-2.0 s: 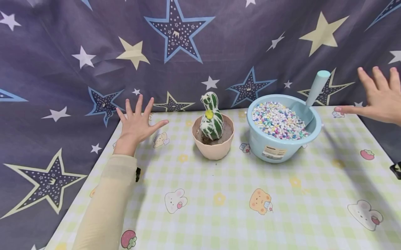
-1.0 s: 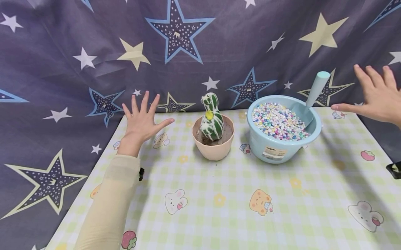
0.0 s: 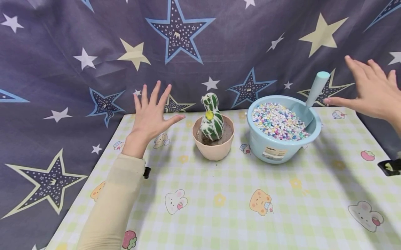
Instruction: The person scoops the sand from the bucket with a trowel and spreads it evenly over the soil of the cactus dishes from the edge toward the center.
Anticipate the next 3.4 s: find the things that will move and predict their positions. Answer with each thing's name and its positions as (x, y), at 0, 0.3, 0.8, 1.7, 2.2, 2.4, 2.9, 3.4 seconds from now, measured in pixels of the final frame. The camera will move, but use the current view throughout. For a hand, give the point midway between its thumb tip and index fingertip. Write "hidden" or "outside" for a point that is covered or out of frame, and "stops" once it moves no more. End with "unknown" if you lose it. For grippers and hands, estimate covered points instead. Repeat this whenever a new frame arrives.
left hand: (173, 100) (179, 100) (191, 101) (233, 112) (248, 120) (251, 121) (255, 124) (252, 122)
right hand: (329, 81) (326, 78) (320, 74) (313, 75) stops

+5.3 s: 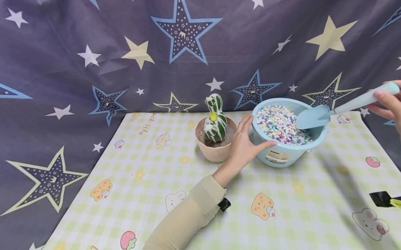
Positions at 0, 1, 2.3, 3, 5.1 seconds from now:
light blue plastic trowel: hidden (337, 117) (310, 126) (317, 127) (320, 124)

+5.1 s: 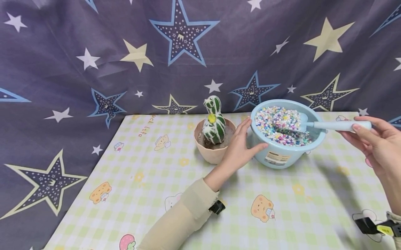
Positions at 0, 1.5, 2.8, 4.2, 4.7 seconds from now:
light blue plastic trowel: (318, 125) (316, 123) (300, 118) (274, 119) (270, 121)
left hand: (253, 131) (250, 130) (237, 117) (194, 115) (193, 122)
right hand: (346, 122) (343, 117) (326, 113) (296, 110) (292, 112)

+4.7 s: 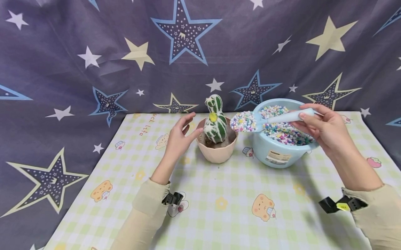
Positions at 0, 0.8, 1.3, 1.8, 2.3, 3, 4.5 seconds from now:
light blue plastic trowel: (271, 120) (267, 121) (264, 120) (259, 122) (258, 121) (257, 121) (254, 120)
left hand: (194, 121) (201, 133) (200, 134) (197, 135) unknown
right hand: (293, 111) (288, 110) (283, 109) (277, 109) (274, 108) (271, 106) (265, 105)

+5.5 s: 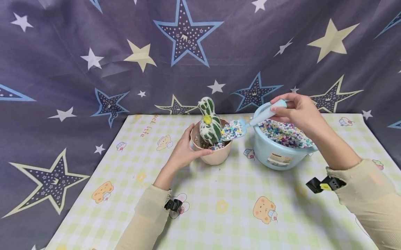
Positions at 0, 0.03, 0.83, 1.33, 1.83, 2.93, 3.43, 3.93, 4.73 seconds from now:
light blue plastic trowel: (254, 122) (254, 122) (251, 122) (250, 122) (248, 121) (244, 120) (243, 120) (240, 120) (238, 122)
right hand: (264, 107) (264, 107) (261, 105) (259, 104) (256, 104) (246, 102) (244, 103) (241, 102) (238, 104)

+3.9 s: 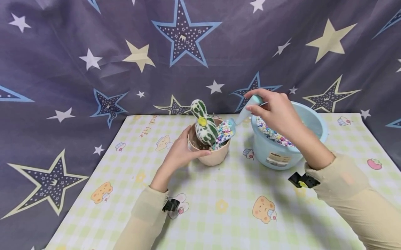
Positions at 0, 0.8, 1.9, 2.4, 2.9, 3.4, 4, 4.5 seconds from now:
light blue plastic trowel: (239, 120) (237, 122) (237, 120) (238, 119) (242, 115) (249, 113) (259, 111) (266, 109)
right hand: (239, 102) (236, 105) (236, 103) (237, 102) (243, 99) (255, 96) (272, 94) (281, 93)

